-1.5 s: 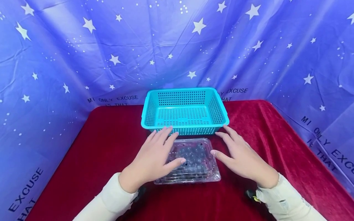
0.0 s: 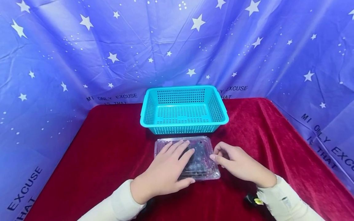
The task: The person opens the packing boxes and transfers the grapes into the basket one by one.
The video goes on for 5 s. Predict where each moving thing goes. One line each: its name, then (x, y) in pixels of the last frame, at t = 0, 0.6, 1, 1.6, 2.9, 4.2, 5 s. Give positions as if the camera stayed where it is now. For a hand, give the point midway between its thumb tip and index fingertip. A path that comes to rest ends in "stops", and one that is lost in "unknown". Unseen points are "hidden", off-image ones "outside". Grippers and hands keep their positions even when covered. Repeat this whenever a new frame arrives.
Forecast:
clear plastic clamshell box: (186, 159) (179, 157) stops
left hand: (199, 166) (196, 165) (195, 165) (202, 168) (210, 170) (214, 170) (214, 171)
right hand: (218, 158) (214, 159) (214, 161) (217, 165) (217, 175) stops

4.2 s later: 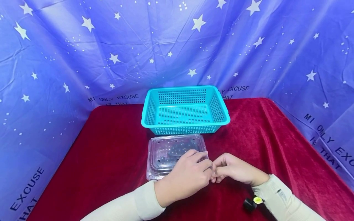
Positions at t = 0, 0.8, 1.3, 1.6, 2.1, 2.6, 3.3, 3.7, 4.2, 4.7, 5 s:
left hand: (215, 170) (215, 172) (209, 170) (206, 170) (198, 172) (191, 173) (190, 172) (186, 168) (183, 165) (177, 167) (175, 168)

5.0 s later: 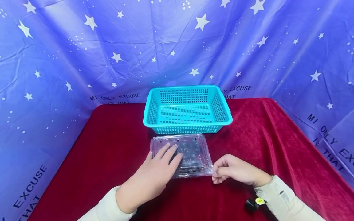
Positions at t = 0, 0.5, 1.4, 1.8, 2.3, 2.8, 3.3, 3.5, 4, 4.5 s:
left hand: (177, 168) (176, 168) (176, 168) (175, 168) (175, 168) (176, 164) (175, 163) (174, 161) (171, 151) (170, 144)
right hand: (220, 178) (220, 178) (220, 178) (220, 179) (220, 179) (220, 179) (222, 173) (222, 170) (219, 164) (210, 161)

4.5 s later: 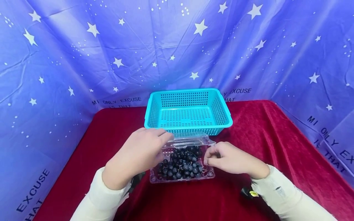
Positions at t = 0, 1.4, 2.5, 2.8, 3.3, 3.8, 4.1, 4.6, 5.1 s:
left hand: (171, 146) (165, 129) (160, 128) stops
right hand: (211, 164) (207, 169) (209, 171) (209, 170) (207, 165) (204, 162) (205, 166) (210, 166) (208, 160)

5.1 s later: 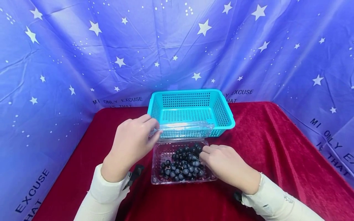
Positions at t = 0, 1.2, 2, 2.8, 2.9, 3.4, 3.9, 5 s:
large bunch of dark grapes: (183, 169) (187, 166) (191, 164) (195, 162) (195, 162) (199, 159) (204, 157) (211, 150)
right hand: (211, 162) (207, 155) (210, 152) (212, 149) (213, 149) (216, 146) (219, 142) (227, 136)

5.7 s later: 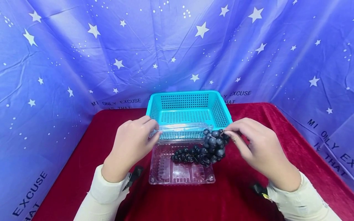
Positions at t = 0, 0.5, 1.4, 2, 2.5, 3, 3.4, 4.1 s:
large bunch of dark grapes: (213, 146) (217, 144) (225, 139) (231, 135) (234, 124) (235, 114) (231, 113) (231, 109)
right hand: (231, 132) (235, 130) (245, 123) (252, 117) (258, 105) (262, 95) (256, 94) (256, 91)

